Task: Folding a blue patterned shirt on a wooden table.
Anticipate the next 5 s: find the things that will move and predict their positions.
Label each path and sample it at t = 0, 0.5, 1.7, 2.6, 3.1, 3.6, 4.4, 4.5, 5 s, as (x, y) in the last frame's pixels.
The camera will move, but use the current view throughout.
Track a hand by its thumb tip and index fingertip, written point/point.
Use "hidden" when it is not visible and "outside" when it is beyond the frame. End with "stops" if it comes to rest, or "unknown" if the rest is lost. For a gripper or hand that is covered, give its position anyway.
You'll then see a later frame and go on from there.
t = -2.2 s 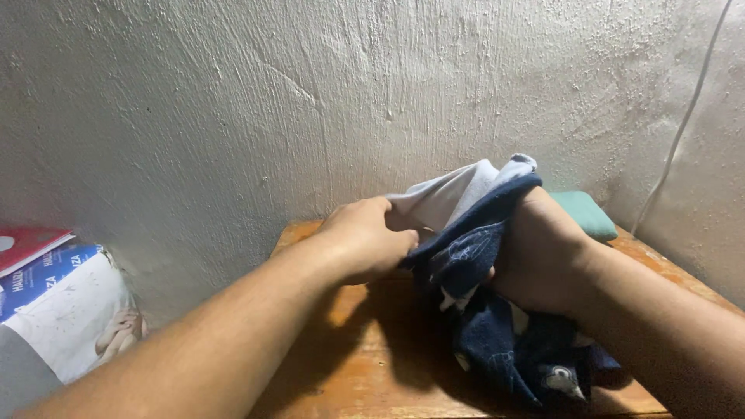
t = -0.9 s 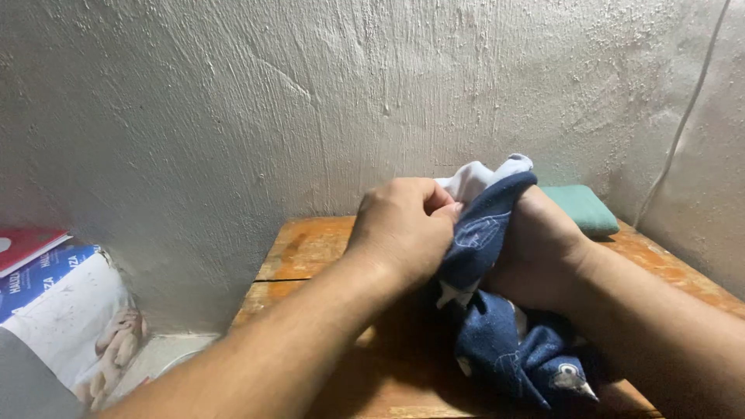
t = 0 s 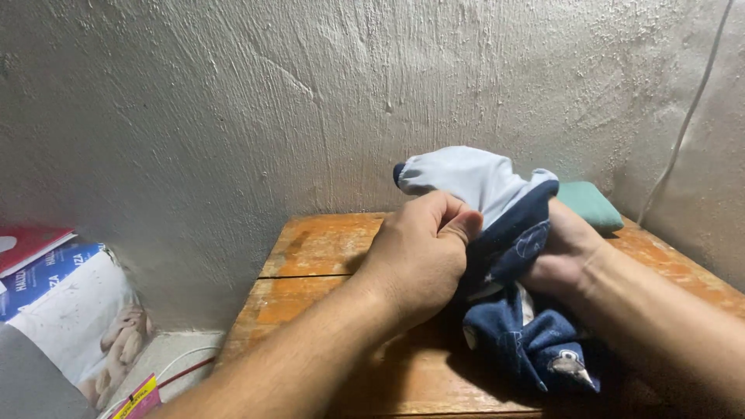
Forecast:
blue bear-patterned shirt: (503, 265) (498, 260) (507, 268) (484, 288) (475, 288) (448, 283) (385, 246) (386, 252) (394, 270)
left hand: (477, 214)/(470, 229) (470, 219)/(466, 237) (456, 239)/(440, 253) (483, 216)/(454, 206) (417, 177)/(412, 194) (349, 179)/(363, 185) (263, 179)/(276, 191) (259, 183)/(271, 199) (293, 206)/(273, 187)
right hand: (494, 191)/(468, 194) (514, 179)/(478, 187) (554, 172)/(493, 191) (451, 167)/(419, 187) (428, 203)/(415, 210) (416, 194)/(418, 203) (531, 147)/(537, 169) (539, 171)/(538, 198) (518, 195)/(512, 203)

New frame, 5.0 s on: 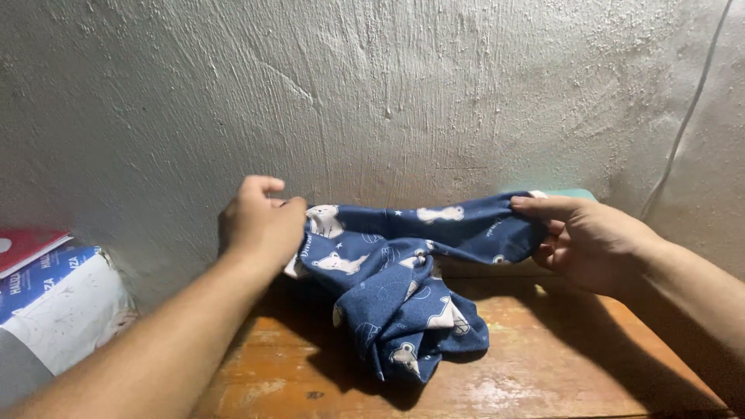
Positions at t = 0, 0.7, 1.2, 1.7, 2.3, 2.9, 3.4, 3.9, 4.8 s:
blue bear-patterned shirt: (396, 274) (401, 297) (374, 302) stops
left hand: (296, 209)/(277, 190) (439, 275)/(406, 224) (403, 283)/(374, 235) (405, 283)/(376, 242) (403, 281)/(376, 246) (406, 281)/(371, 241) (405, 283)/(370, 234) (408, 284)/(373, 236) (405, 283)/(367, 233)
right hand: (518, 201)/(512, 208) (510, 213)/(494, 231) (519, 216)/(513, 227) (484, 234)/(484, 220) (476, 246)/(494, 251) (538, 242)/(541, 248) (496, 229)/(505, 246) (527, 228)/(535, 240) (519, 231)/(515, 239)

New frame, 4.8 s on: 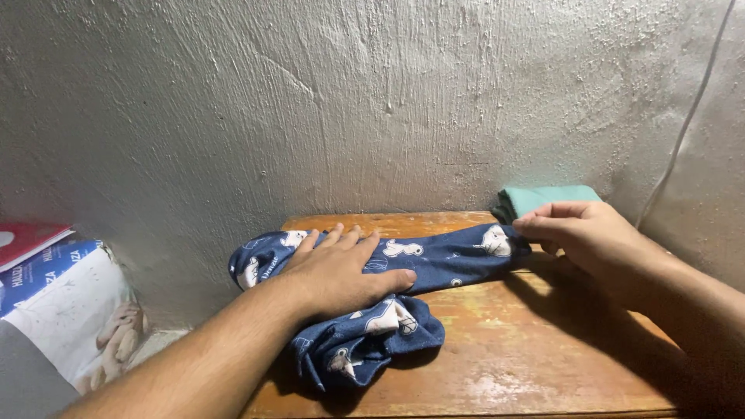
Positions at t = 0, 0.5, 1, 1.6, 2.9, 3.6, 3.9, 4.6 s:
blue bear-patterned shirt: (372, 300) (374, 303) (373, 301) (372, 299) (447, 306) (437, 306) (453, 311) (472, 309)
left hand: (408, 282)/(370, 231) (409, 282)/(373, 236) (410, 281)/(375, 235) (393, 252)/(363, 201) (369, 221)/(350, 194) (362, 252)/(359, 239) (380, 269)/(398, 257) (399, 252)/(395, 256)
right hand: (524, 229)/(519, 237) (509, 235)/(523, 257) (528, 195)/(525, 205) (478, 216)/(475, 206) (507, 273)/(500, 254) (435, 250)/(442, 208) (444, 261)/(438, 205) (475, 230)/(470, 217)

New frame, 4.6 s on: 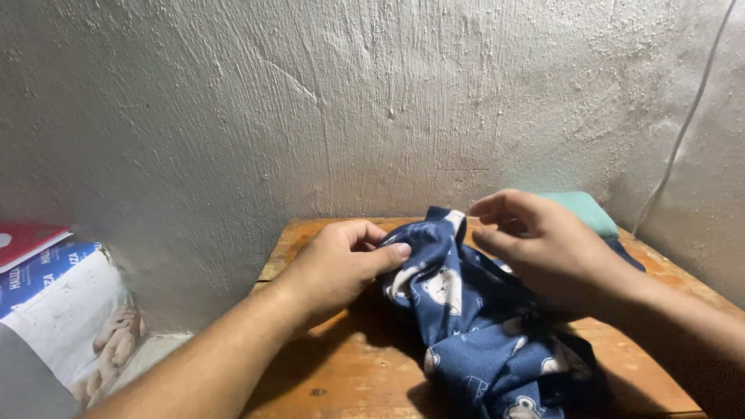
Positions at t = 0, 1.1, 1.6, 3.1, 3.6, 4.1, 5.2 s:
blue bear-patterned shirt: (477, 308) (437, 259) (454, 241) (453, 241) (431, 243) (416, 244) (425, 242)
left hand: (405, 251)/(401, 256) (331, 190)/(344, 219) (344, 184)/(372, 200) (387, 187)/(387, 237) (400, 179)/(430, 198) (390, 187)/(399, 212) (434, 189)/(411, 200)
right hand: (480, 230)/(474, 218) (487, 227)/(469, 227) (515, 191)/(486, 219) (461, 160)/(460, 182) (452, 199)/(456, 207) (440, 239)/(441, 227) (419, 266)/(404, 253)

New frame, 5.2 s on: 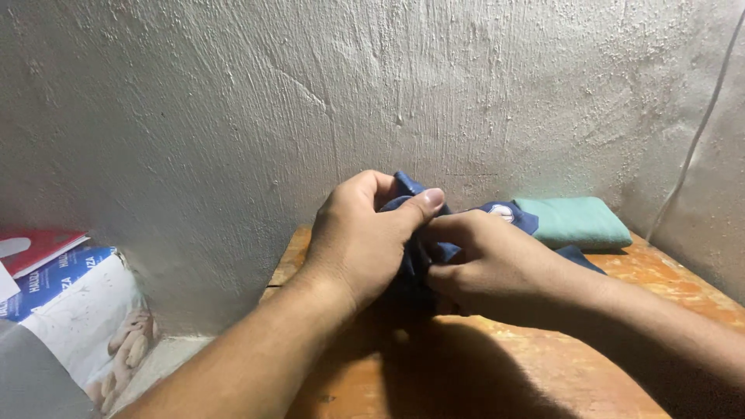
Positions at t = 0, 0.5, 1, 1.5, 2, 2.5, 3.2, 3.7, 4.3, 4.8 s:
blue bear-patterned shirt: (428, 250) (442, 235) (427, 240) (435, 252) (429, 243) (402, 246) (413, 247) (452, 223) (436, 222) (445, 220)
left hand: (437, 197)/(414, 209) (488, 187)/(465, 194) (468, 177)/(468, 195) (493, 205)/(488, 207) (477, 198)/(448, 176) (412, 189)/(404, 201) (439, 201)/(434, 212) (467, 204)/(454, 214) (426, 227)/(419, 214) (427, 216)/(430, 199)
right hand: (423, 274)/(407, 261) (433, 271)/(410, 238) (417, 266)/(403, 258) (406, 281)/(388, 262) (406, 282)/(409, 277) (428, 270)/(406, 264) (401, 290)/(390, 265) (403, 286)/(399, 277) (430, 288)/(416, 284) (415, 297)/(395, 277)

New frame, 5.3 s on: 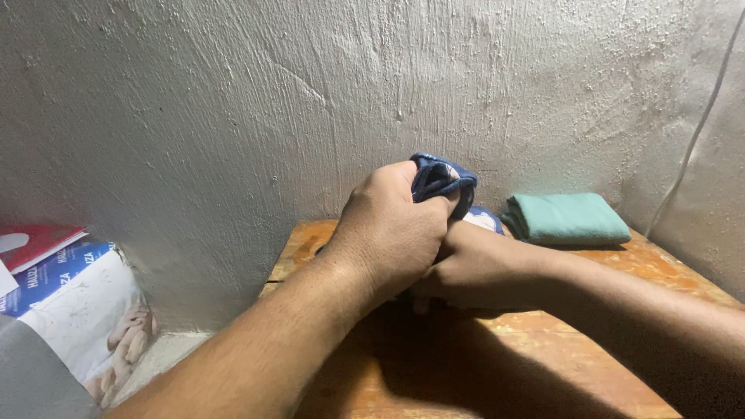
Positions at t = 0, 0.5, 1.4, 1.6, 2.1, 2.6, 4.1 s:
blue bear-patterned shirt: (454, 215) (455, 214) (422, 249) (422, 250) (416, 262) (404, 264) (423, 259)
left hand: (450, 196)/(447, 196) (458, 211)/(456, 208) (395, 205)/(385, 211) (373, 214)/(365, 218) (356, 238)/(343, 246) (337, 250)/(328, 265) (473, 289)/(451, 204)
right hand: (411, 285)/(401, 275) (406, 263)/(402, 264) (469, 185)/(458, 205) (495, 165)/(472, 199) (500, 211)/(510, 224) (512, 224)/(519, 238) (536, 232)/(530, 237)

